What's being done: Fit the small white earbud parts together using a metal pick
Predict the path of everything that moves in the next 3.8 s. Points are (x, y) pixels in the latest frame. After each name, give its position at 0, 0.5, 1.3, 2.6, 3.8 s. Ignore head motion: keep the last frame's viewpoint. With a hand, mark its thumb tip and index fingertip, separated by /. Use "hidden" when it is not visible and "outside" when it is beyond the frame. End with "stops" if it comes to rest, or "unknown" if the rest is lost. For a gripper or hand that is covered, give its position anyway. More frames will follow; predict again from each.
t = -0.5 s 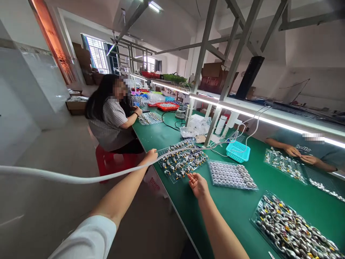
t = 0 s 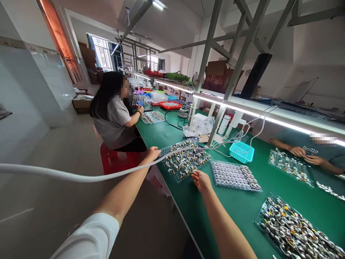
clear tray of white earbuds with yellow tabs: (184, 160) (182, 159) (181, 166) (205, 252) outside
left hand: (162, 148)/(160, 147) (161, 148)/(162, 149) (158, 156)/(160, 155) unknown
right hand: (196, 167)/(195, 168) (197, 164)/(196, 164) (197, 169)/(200, 167) outside/(247, 249) outside

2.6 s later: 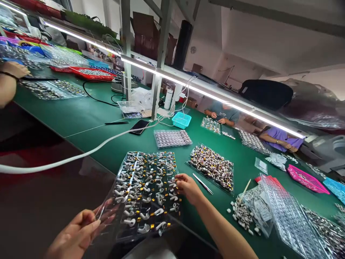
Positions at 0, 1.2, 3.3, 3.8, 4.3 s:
clear tray of white earbuds with yellow tabs: (147, 196) (177, 199) hidden (182, 189) (188, 179)
clear tray heaped with earbud shells: (212, 167) (212, 167) (216, 152) stops
silver metal tweezers: (203, 183) (209, 188) (216, 189) (216, 182) (222, 178)
right hand: (176, 184)/(176, 178) (216, 195)/(213, 195) (214, 172)/(216, 170) (218, 187)/(221, 188) (222, 185)/(224, 182)

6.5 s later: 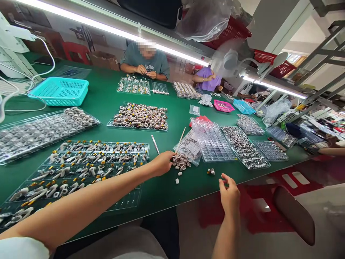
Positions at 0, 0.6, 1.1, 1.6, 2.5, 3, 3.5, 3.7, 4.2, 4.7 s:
small bunch of loose earbud pieces: (211, 172) (212, 173) (210, 173) (166, 135) (158, 122) (159, 122) (160, 122) (160, 122) (160, 121) hidden
left hand: (171, 162)/(177, 156) (172, 179)/(176, 165) (148, 255)/(146, 258) (117, 250)/(124, 246) (49, 231)/(47, 225) (51, 230)/(51, 224) (50, 230)/(52, 223) (49, 231)/(52, 223) (52, 229)/(54, 222) (54, 228)/(54, 223)
right hand: (221, 179)/(221, 175) (213, 174)/(215, 172) (208, 174)/(211, 173) (165, 136)/(166, 136) (154, 123)/(157, 121) (155, 121)/(158, 119) unknown

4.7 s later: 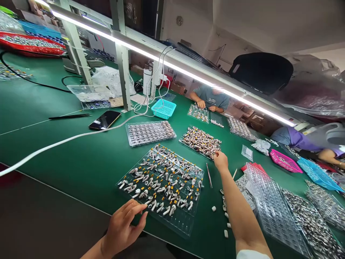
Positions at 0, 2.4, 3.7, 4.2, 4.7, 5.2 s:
right hand: (213, 153)/(215, 152) (210, 192)/(207, 196) (207, 190)/(205, 199) stops

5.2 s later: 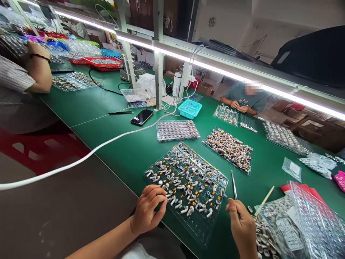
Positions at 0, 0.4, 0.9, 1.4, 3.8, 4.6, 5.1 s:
left hand: (164, 200)/(167, 201) (164, 200)/(167, 202) (163, 200)/(167, 203) (163, 198)/(167, 202) (161, 199)/(170, 198) (163, 199)/(161, 211) (163, 199)/(162, 209)
right hand: (231, 202)/(229, 212) (225, 202)/(222, 195) (222, 203)/(220, 194) (232, 159)/(229, 158) (233, 210)/(229, 201) (238, 212)/(231, 218) unknown

